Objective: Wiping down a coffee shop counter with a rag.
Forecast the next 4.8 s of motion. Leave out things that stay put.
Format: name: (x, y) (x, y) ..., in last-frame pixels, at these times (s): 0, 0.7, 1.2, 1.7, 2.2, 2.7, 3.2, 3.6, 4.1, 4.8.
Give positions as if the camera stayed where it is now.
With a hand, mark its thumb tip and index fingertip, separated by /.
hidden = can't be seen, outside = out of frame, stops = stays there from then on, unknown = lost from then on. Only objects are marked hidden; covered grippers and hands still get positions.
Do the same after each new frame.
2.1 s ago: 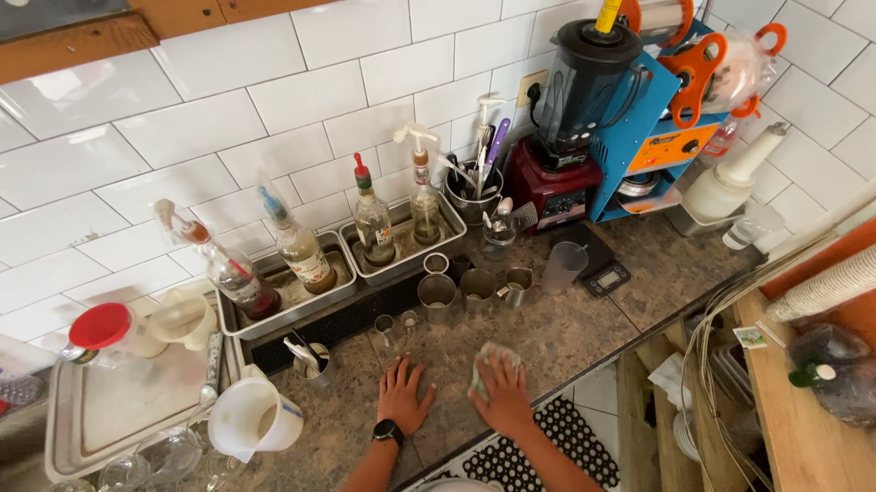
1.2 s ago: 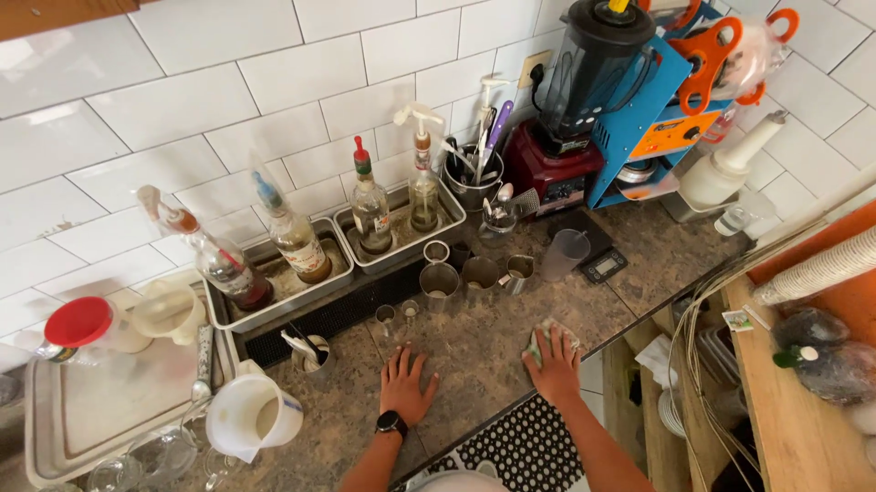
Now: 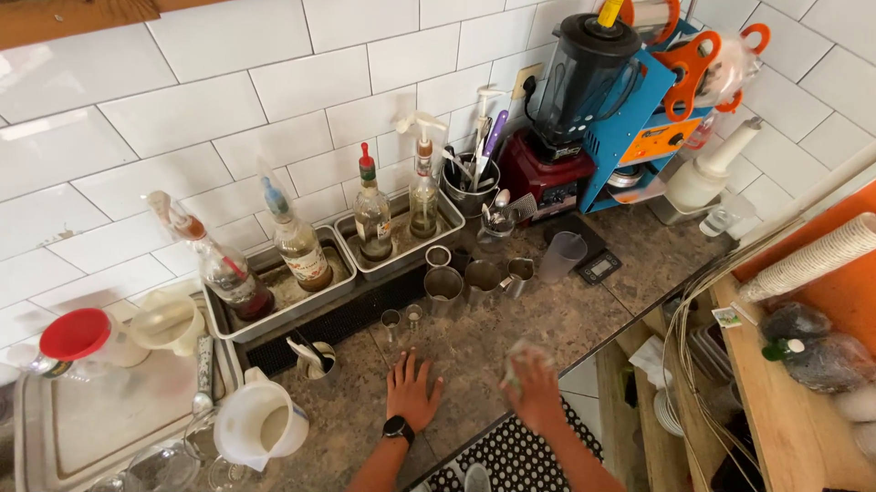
pale green cleaning rag: (528, 365) (565, 347) (548, 360) (521, 359) (519, 354) (531, 335) (571, 339) (528, 369) (512, 366) (516, 372)
right hand: (501, 381)/(510, 349) (534, 358)/(550, 331) (523, 378)/(530, 349) (503, 381)/(505, 349) (494, 373)/(506, 341) (504, 350)/(518, 324) (536, 345)/(556, 323) (506, 391)/(515, 358) (493, 390)/(495, 358) (500, 397)/(498, 366)

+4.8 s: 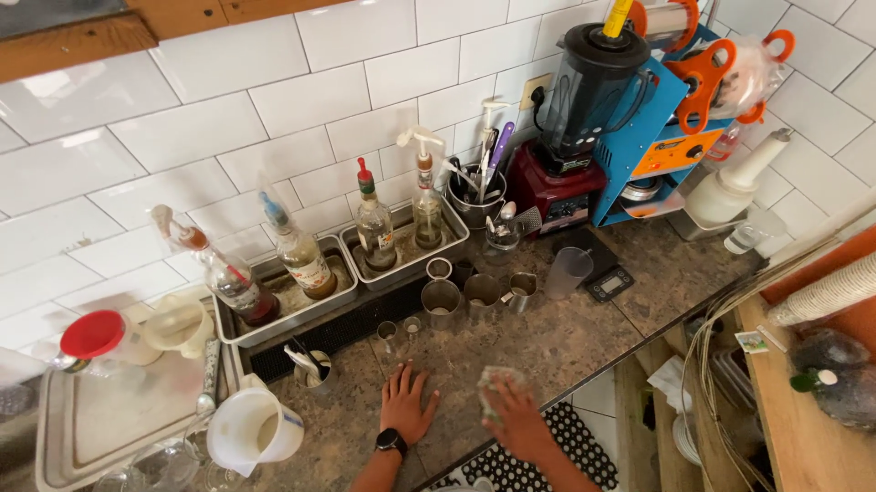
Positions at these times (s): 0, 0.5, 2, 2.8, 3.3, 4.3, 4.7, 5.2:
pale green cleaning rag: (502, 390) (498, 375) (509, 369) (552, 353) (527, 370) (492, 369) (535, 366) (525, 384)
right hand: (485, 415)/(485, 383) (476, 399)/(484, 365) (484, 392)/(490, 361) (531, 368)/(548, 337) (500, 398)/(511, 359) (468, 390)/(481, 360) (498, 373)/(521, 350) (498, 398)/(512, 367)

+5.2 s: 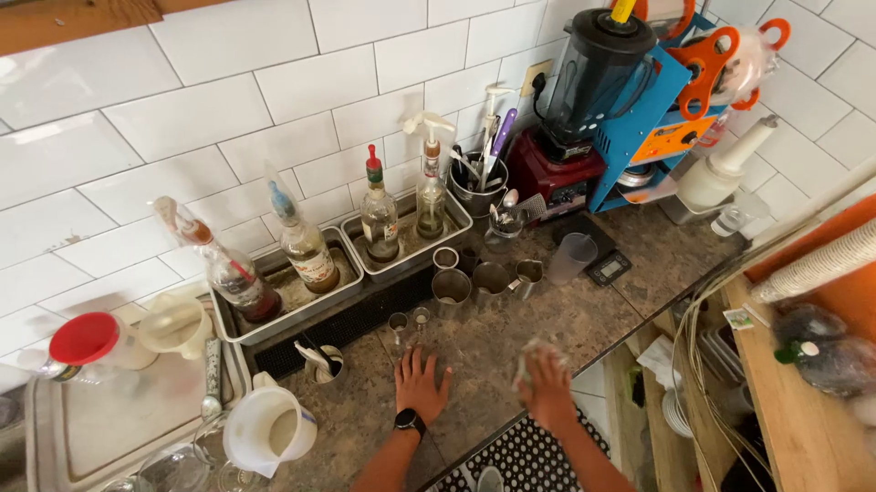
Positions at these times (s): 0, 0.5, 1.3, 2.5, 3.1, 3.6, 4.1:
pale green cleaning rag: (541, 364) (516, 371) (536, 353) (548, 361) (548, 355) (546, 341) (560, 338)
left hand: (450, 369)/(434, 352) (453, 366)/(438, 351) (454, 364)/(440, 348) (457, 367)/(443, 351) (509, 436)/(516, 431) (542, 486)/outside (540, 466)/(560, 459)
right hand: (516, 379)/(526, 348) (498, 393)/(501, 359) (517, 370)/(523, 338) (527, 383)/(533, 349) (528, 379)/(532, 345) (522, 356)/(530, 326) (535, 347)/(547, 320)

